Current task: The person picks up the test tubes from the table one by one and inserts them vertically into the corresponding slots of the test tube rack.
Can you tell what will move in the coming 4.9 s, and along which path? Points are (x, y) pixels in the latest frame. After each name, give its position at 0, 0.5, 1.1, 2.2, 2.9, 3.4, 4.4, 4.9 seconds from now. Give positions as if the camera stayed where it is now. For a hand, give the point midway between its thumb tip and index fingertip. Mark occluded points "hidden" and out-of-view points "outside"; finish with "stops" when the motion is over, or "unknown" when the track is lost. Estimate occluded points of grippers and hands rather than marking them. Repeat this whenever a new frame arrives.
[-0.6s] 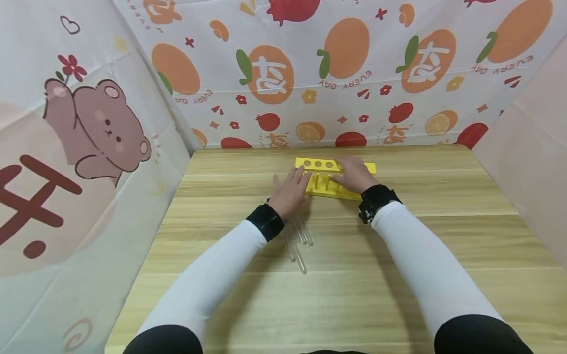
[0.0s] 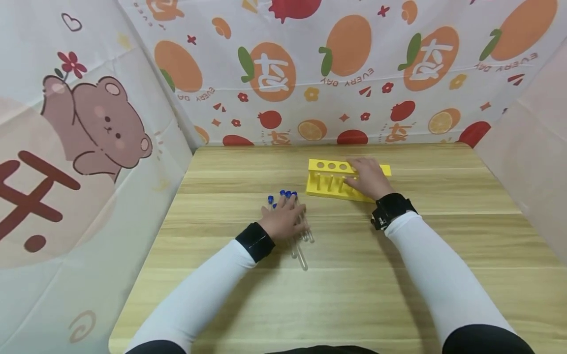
yellow test tube rack: (347, 180) (347, 192) (344, 203) (327, 205) stops
clear test tube with blue cap: (269, 218) (269, 218) (269, 215) hidden (260, 212) (259, 212) (251, 202) (249, 191)
clear test tube with blue cap: (284, 232) (279, 237) (273, 238) (258, 233) stops
clear test tube with blue cap: (296, 245) (293, 246) (287, 246) (265, 255) stops
left hand: (293, 215) (286, 215) (283, 210) (272, 201) (255, 190) (242, 199) (239, 193) (235, 177)
right hand: (330, 170) (330, 183) (327, 194) (313, 194) (330, 180) (332, 187) stops

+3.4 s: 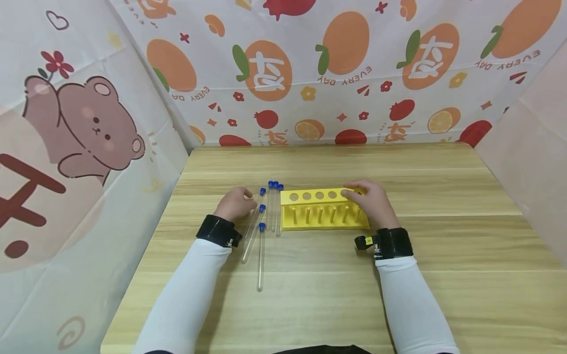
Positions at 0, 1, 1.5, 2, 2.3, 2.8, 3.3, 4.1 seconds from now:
clear test tube with blue cap: (255, 213) (247, 203) (245, 192) (246, 190) (243, 185) (242, 181) (253, 170) (261, 165)
left hand: (237, 200) (235, 194) (230, 178) (234, 183) (229, 182) (231, 178) (241, 165) (252, 160)

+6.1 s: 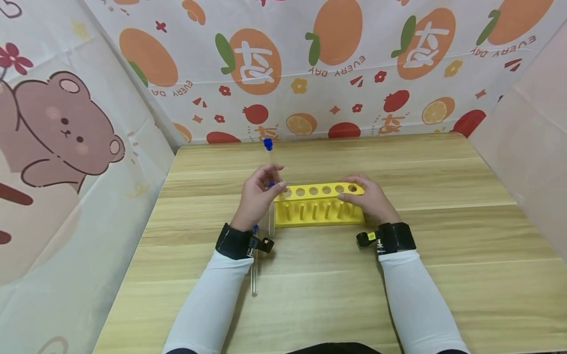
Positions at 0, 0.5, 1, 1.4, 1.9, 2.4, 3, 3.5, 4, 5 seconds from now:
clear test tube with blue cap: (277, 171) (277, 174) (281, 177) (282, 181) (282, 179) (284, 181) (284, 182) (284, 182) (284, 181) (286, 185)
left hand: (269, 174) (269, 174) (273, 178) (274, 182) (274, 180) (274, 180) (275, 185) (276, 181) (272, 177) (275, 182)

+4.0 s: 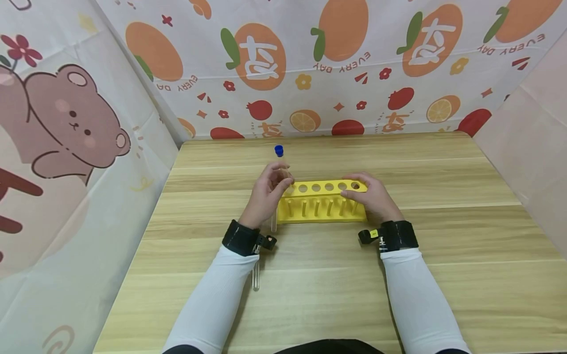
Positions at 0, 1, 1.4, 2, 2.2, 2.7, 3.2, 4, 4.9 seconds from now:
clear test tube with blue cap: (287, 176) (289, 181) (290, 182) (290, 185) (289, 184) (288, 182) (288, 183) (290, 183) (290, 189)

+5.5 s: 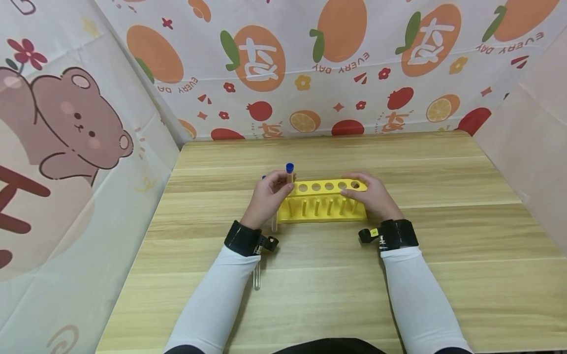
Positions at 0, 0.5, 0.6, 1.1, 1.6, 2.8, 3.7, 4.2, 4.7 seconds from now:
left hand: (279, 180) (278, 176) (278, 176) (280, 181) (281, 182) (281, 183) (258, 172) (241, 197) (238, 208)

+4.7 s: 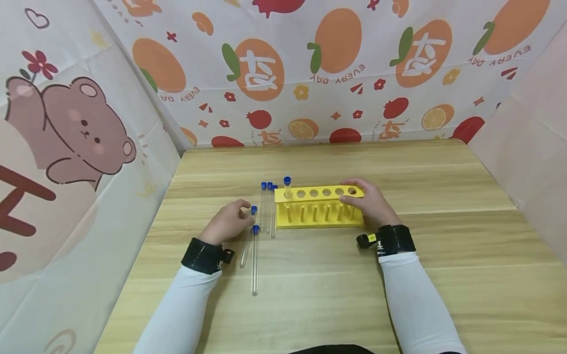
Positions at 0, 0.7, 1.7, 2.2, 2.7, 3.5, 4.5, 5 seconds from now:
clear test tube with blue cap: (248, 237) (247, 238) (247, 237) (246, 235) (244, 227) (245, 200) (259, 174) (267, 172)
left hand: (237, 213) (236, 215) (237, 214) (235, 209) (231, 198) (224, 173) (238, 158) (247, 157)

